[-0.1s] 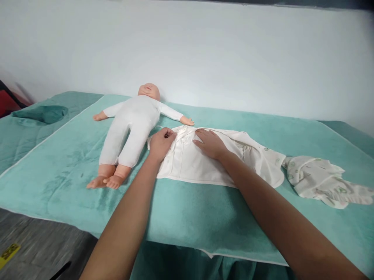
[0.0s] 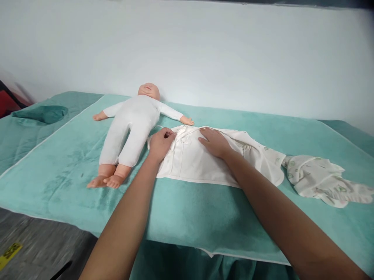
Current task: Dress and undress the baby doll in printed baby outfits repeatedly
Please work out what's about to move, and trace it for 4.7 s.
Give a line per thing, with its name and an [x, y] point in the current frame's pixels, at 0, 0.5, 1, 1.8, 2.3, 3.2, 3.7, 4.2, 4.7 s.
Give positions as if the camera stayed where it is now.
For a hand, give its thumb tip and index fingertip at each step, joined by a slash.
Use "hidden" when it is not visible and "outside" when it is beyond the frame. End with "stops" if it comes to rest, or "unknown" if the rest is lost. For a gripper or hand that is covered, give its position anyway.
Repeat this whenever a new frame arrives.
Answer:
baby doll with white cloth body: [138, 117] [138, 117] [138, 117] [134, 117] [167, 106] [220, 150] [224, 152] [220, 156] [224, 147]
printed long-sleeved baby shirt: [213, 161] [212, 157] [212, 149] [185, 155] [185, 155] [190, 161] [187, 156] stops
left hand: [175, 135]/[174, 138] [174, 135]/[173, 139] [165, 142]/[174, 136] [123, 171]/[119, 164] [156, 203]/[158, 180] [180, 159]/[181, 153] [169, 134]/[169, 136] [176, 135]/[176, 136] [180, 136]/[179, 139]
right hand: [200, 139]/[199, 132] [213, 141]/[215, 133] [197, 172]/[191, 157] [141, 98]/[146, 103] [185, 76]/[176, 88] [193, 123]/[191, 116] [180, 127]/[182, 126] [182, 134]/[187, 134] [245, 131]/[244, 134]

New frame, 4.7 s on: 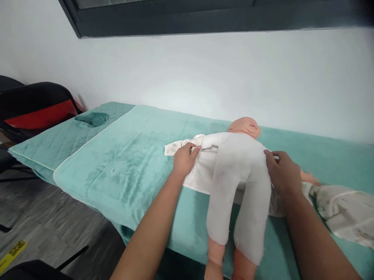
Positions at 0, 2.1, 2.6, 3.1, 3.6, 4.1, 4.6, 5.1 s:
baby doll with white cloth body: [241, 162] [224, 148] [219, 143] [218, 152] [223, 167] [223, 167] [225, 156] [226, 155]
printed long-sleeved baby shirt: [203, 166] [261, 179] [271, 176] [286, 173] [249, 163] [220, 163] [224, 150] [241, 157]
left hand: [198, 146]/[196, 149] [266, 149]/[269, 143] [249, 142]/[253, 143] [266, 153]/[264, 144] [215, 139]/[221, 138] [205, 157]/[203, 155] [208, 149]/[205, 144] [199, 161]/[201, 163]
right hand: [265, 149]/[264, 152] [270, 158]/[268, 160] unknown

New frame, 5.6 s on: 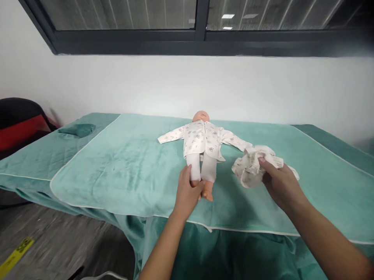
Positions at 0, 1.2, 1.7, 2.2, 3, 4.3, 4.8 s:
printed baby pants: [256, 165] [232, 169] [220, 198] [210, 200] [207, 199] [205, 199] [204, 181]
left hand: [201, 182]/[192, 166] [210, 131]/[208, 134] [239, 153]/[218, 152] [236, 147]/[221, 151] [229, 149]/[219, 152] [223, 166]/[218, 166] [207, 142]/[210, 140]
right hand: [259, 160]/[255, 157] [238, 141]/[218, 137] [246, 115]/[230, 127] [238, 174]/[224, 158] [217, 156]/[220, 156] [232, 171]/[230, 172] [222, 149]/[224, 152]

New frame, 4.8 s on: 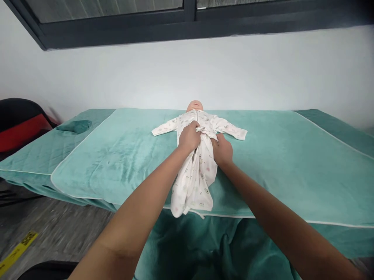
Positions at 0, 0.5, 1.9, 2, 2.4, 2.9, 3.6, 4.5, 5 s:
printed baby pants: [195, 171] [201, 173] [211, 167] [212, 167] [218, 165] [220, 164] [209, 171] [202, 171] [206, 171]
left hand: [197, 133]/[200, 130] [197, 138]/[200, 133] [213, 173]/[206, 167] [216, 182]/[207, 171] [211, 179]/[211, 181] [215, 178]/[214, 181] [200, 159]/[202, 164] [200, 144]/[200, 139] [208, 160]/[203, 162]
right hand: [214, 139]/[215, 142] [210, 146]/[211, 147] [216, 145]/[218, 141] [217, 144]/[219, 141] [218, 144]/[220, 140] [218, 145]/[219, 141] [217, 147]/[216, 140] [211, 152]/[210, 149] [216, 146]/[220, 145]

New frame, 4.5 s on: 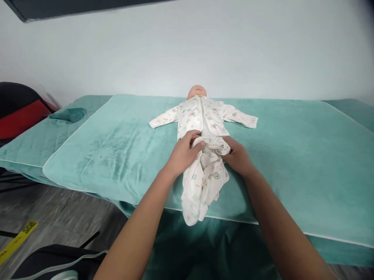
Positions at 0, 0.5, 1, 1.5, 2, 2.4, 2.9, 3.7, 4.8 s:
printed baby pants: [203, 174] [207, 174] [203, 178] [202, 163] [200, 162] [196, 163] [198, 166] [201, 175] [202, 180]
left hand: [203, 142]/[203, 136] [211, 163]/[205, 164] [196, 148]/[196, 148] [194, 128]/[199, 123] [197, 136]/[194, 133] [185, 129]/[187, 136] [193, 138]/[187, 135] [186, 157]/[189, 162] [175, 172]/[178, 179]
right hand: [216, 151]/[215, 147] [221, 144]/[227, 142] [216, 154]/[215, 146] [218, 136]/[220, 133] [212, 140]/[211, 132] [193, 126]/[199, 132] [192, 135]/[194, 134] [198, 156]/[196, 154] [197, 156]/[194, 156]

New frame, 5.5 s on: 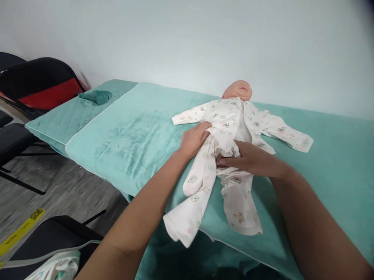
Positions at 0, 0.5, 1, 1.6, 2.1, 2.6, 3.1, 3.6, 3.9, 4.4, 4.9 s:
printed long-sleeved baby shirt: [234, 121] [230, 121] [224, 112] [213, 114] [213, 115] [200, 112] stops
printed baby pants: [216, 179] [221, 191] [221, 191] [221, 191] [221, 191] [221, 191] [222, 189] [220, 181] [220, 168] [223, 174] [227, 173]
left hand: [207, 134]/[211, 131] [207, 140]/[207, 138] [202, 139]/[191, 122] [205, 143]/[205, 128] [190, 134]/[193, 129] [203, 145]/[208, 145] [208, 149]/[205, 147] [205, 122]/[204, 126] [210, 111]/[209, 114] [205, 137]/[209, 130] [210, 135]/[208, 132]
right hand: [219, 162]/[216, 158] [239, 131]/[242, 134] [206, 129]/[205, 126] [242, 167]/[241, 159] [245, 161]/[249, 163] [253, 168]/[254, 167] [258, 150]/[248, 142] [253, 140]/[249, 130] [257, 127]/[254, 124] [253, 129]/[263, 142] [251, 143]/[254, 144]

